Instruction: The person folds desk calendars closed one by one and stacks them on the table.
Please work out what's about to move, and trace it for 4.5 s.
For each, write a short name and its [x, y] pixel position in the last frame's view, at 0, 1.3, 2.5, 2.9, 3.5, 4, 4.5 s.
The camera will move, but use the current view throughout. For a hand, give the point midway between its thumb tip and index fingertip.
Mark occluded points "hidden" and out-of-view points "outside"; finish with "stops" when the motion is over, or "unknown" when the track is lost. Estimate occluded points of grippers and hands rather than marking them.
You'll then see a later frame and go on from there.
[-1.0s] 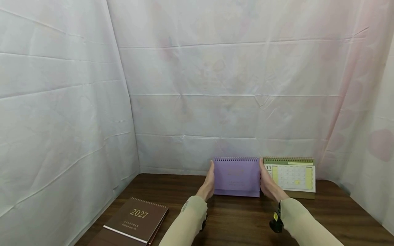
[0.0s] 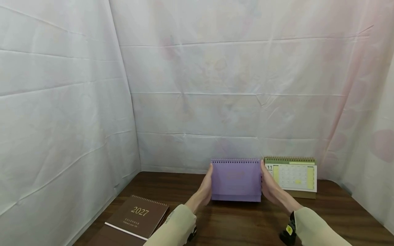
purple desk calendar: [236, 180] [238, 189] [238, 198] [240, 201] [240, 208] [240, 212] [240, 216]
left hand: [210, 166] [208, 174] [205, 181] [207, 184] [209, 183] [210, 188] [214, 194]
right hand: [264, 161] [265, 169] [266, 179] [267, 182] [265, 187] [254, 188] [257, 199]

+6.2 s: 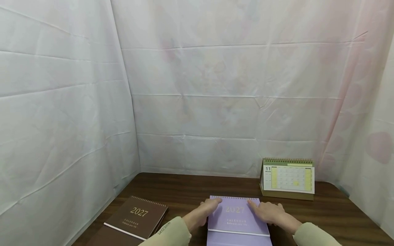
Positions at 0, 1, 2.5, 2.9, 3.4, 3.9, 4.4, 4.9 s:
left hand: [215, 203] [216, 206] [231, 216] [231, 218] [232, 219] [231, 218] [213, 210] [212, 212]
right hand: [254, 211] [257, 212] [241, 217] [241, 219] [241, 219] [242, 218] [260, 216] [259, 215]

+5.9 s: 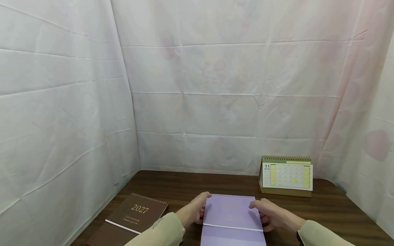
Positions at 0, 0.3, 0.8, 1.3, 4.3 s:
purple desk calendar: [232, 222] [224, 220] [211, 217] [196, 213] [141, 218]
left hand: [210, 204] [204, 200] [189, 194] [176, 191] [122, 187]
right hand: [253, 210] [246, 207] [235, 204] [221, 201] [160, 196]

